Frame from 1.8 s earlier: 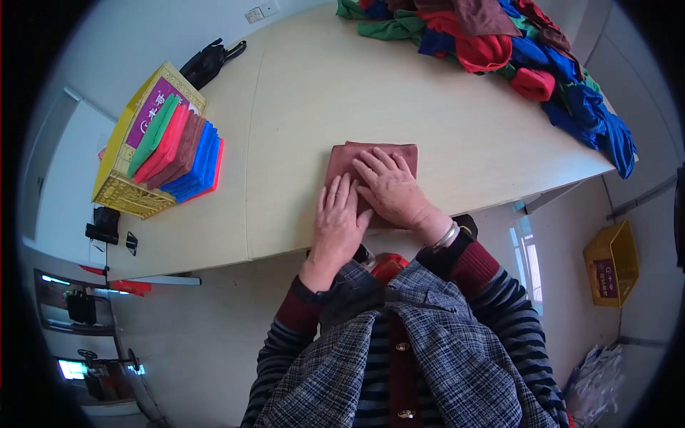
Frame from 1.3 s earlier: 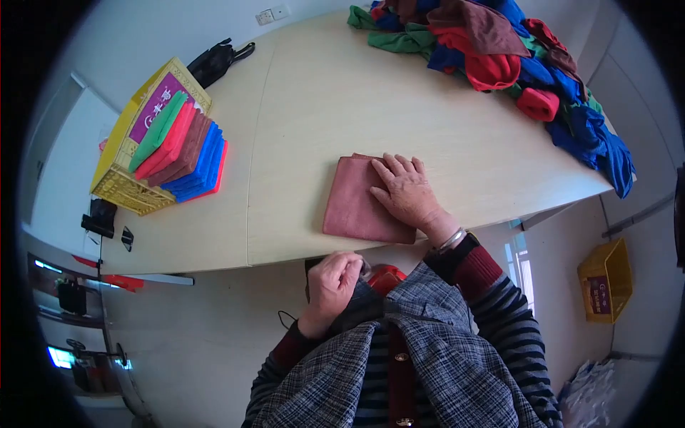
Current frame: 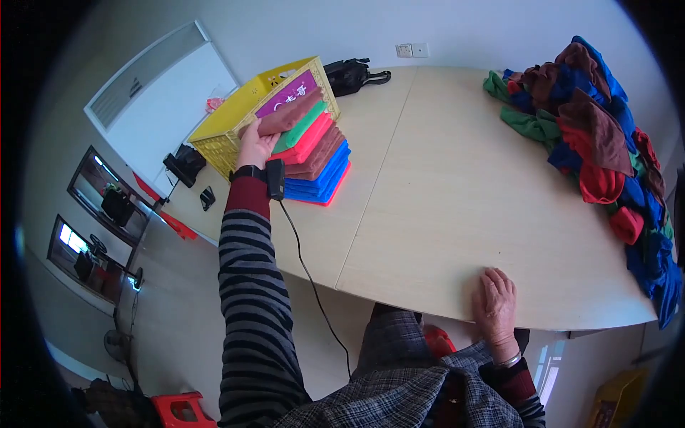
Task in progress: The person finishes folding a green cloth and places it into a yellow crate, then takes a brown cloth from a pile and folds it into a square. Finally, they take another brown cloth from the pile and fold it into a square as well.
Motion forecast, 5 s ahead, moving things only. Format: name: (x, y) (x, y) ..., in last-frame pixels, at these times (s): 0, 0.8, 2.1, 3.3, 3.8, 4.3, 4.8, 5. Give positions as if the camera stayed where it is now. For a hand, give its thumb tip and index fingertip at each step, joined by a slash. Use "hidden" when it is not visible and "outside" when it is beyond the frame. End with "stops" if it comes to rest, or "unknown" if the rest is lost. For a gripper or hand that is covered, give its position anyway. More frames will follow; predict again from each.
small folded brown cloth: (285, 114) (309, 121) stops
brown towel: (597, 131) (597, 131) (494, 224) (489, 233) (474, 236) (476, 220) (486, 199) (502, 180)
left hand: (260, 114)/(264, 116) (356, 200)/(357, 205) (471, 252)/(463, 244) (432, 256)/(427, 243) (401, 214)/(404, 210) (278, 132)/(287, 120) (297, 125)/(298, 118) (292, 120)/(292, 116)
right hand: (480, 294)/(485, 275) (559, 246)/(558, 239) (517, 275)/(522, 270) (549, 275)/(545, 271) (549, 273)/(544, 268) (651, 244)/(649, 219) (661, 215)/(655, 208) (663, 208)/(657, 197)

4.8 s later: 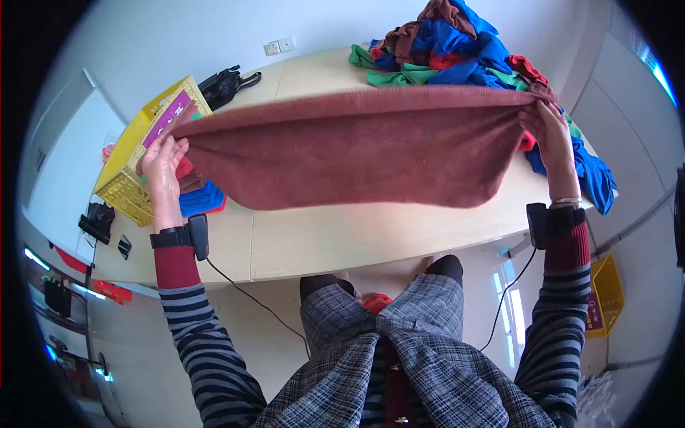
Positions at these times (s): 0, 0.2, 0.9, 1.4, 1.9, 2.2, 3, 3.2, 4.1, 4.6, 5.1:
brown towel: (348, 148) (359, 127) (372, 135) (363, 197) (374, 195) (377, 195) (345, 198) (345, 198) (359, 202) (365, 204) (360, 204)
left hand: (170, 136)/(171, 131) (166, 134)/(166, 130) (145, 143)/(148, 143) (231, 154)/(227, 151) (402, 203)/(403, 200) (399, 199)/(397, 199) (212, 340)/(214, 344) (209, 337)/(210, 336) (220, 252)/(216, 257) (217, 259)/(212, 255) (218, 264)/(213, 256)
right hand: (540, 102)/(531, 99) (540, 96)/(531, 90) (545, 88)/(535, 88) (476, 141)/(474, 135) (425, 243)/(424, 227) unknown

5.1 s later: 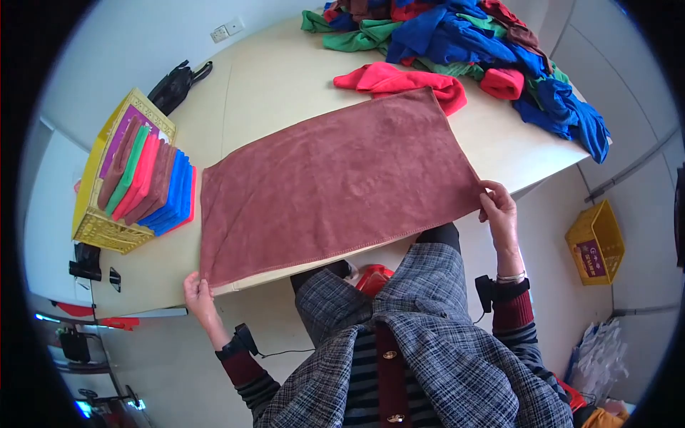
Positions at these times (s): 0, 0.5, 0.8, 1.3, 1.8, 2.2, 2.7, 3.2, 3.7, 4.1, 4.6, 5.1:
brown towel: (334, 184) (323, 186) (321, 169) (498, 206) (567, 276) (554, 286) (408, 231) (320, 182) (310, 194) (313, 199) (325, 201) (327, 200)
left hand: (202, 279)/(196, 271) (196, 276)/(194, 267) (167, 265)/(167, 258) (349, 248)/(357, 244) (527, 187)/(530, 188) (508, 220)/(513, 221) (146, 158)/(155, 146) (162, 170)/(165, 167) (196, 154)/(202, 155) (318, 217)/(310, 216) (331, 221)/(326, 217) (334, 230)/(337, 212)
right hand: (481, 196)/(480, 182) (487, 181)/(481, 169) (512, 146)/(505, 138) (644, 217)/(641, 208) (622, 356)/(623, 354) (636, 319)/(634, 315) (646, 143)/(640, 132) (459, 60)/(455, 65) (360, 95)/(355, 105) (329, 215)/(328, 210) (345, 220)/(342, 211) (348, 219)/(347, 203)

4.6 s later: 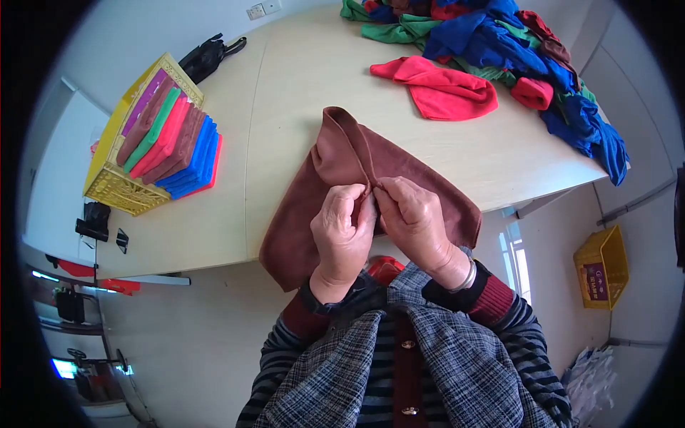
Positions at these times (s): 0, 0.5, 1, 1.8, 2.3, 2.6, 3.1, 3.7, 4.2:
brown towel: (359, 177) (362, 175) (373, 180) (330, 73) (310, 146) (365, 167) (364, 166) (359, 149) (356, 150)
left hand: (365, 195)/(362, 188) (368, 203)/(374, 186) (328, 109)/(325, 107) (167, 43)/(180, 36) (292, 1)/outside (362, 130)/(368, 119) (304, 233)/(301, 223) (291, 207)/(290, 206) (293, 216)/(290, 213)
right hand: (380, 195)/(378, 186) (382, 195)/(382, 180) (391, 193)/(391, 182) (479, 56)/(466, 39) (403, 190)/(391, 197) (439, 196)/(434, 197) (454, 189)/(449, 173) (444, 136)/(437, 132) (443, 131)/(437, 133)

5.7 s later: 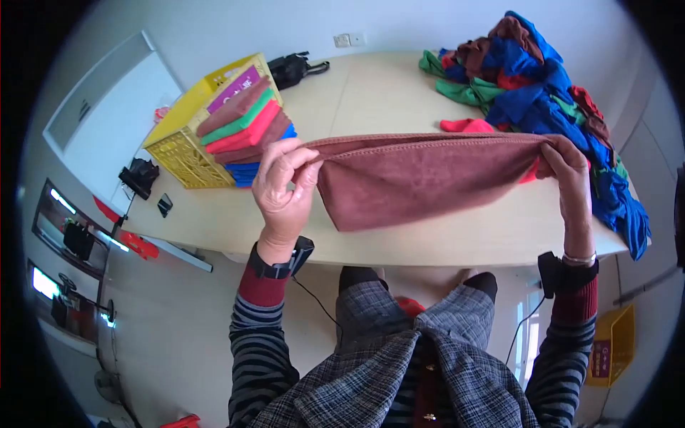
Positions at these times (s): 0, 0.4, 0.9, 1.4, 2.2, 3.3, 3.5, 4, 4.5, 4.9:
brown towel: (417, 177) (418, 201) (409, 190) (420, 195) (409, 158) (401, 207) (407, 213) stops
left hand: (317, 159)/(311, 153) (318, 174)/(305, 172) (285, 155)/(275, 152) (283, 155)/(277, 153) (297, 98)/(298, 96) (320, 259)/(322, 255) (327, 263)/(328, 258) (391, 209)/(391, 177) (363, 217)/(362, 188) (387, 190)/(384, 166)
right hand: (544, 142)/(536, 140) (554, 157)/(545, 155) (565, 149)/(558, 150) (553, 149)/(551, 150) (502, 90)/(496, 91) (474, 260)/(471, 252) (478, 265)/(475, 258) (437, 200)/(437, 179) (430, 199)/(440, 174) (384, 213)/(391, 184)

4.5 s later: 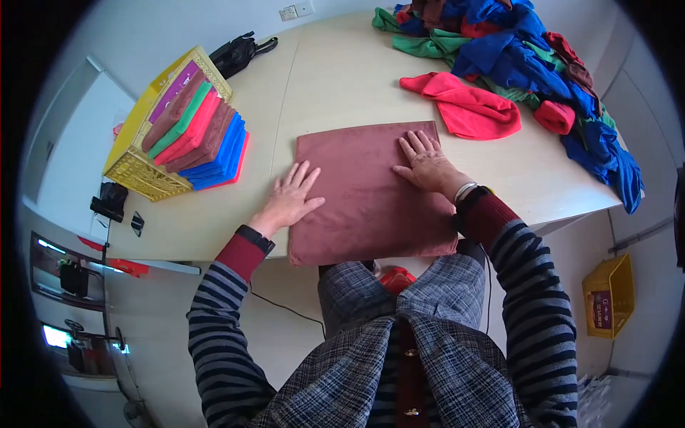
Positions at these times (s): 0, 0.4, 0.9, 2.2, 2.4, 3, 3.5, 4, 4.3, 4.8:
left hand: (323, 201)/(317, 168) (344, 166)/(338, 140) unknown
right hand: (395, 169)/(404, 138) (344, 193)/(349, 159) (412, 145)/(426, 122) (410, 215)/(422, 182) (441, 211)/(454, 181) (392, 239)/(392, 200) (449, 241)/(436, 216) (463, 238)/(452, 225) (440, 163)/(434, 161) (426, 144)/(429, 146)

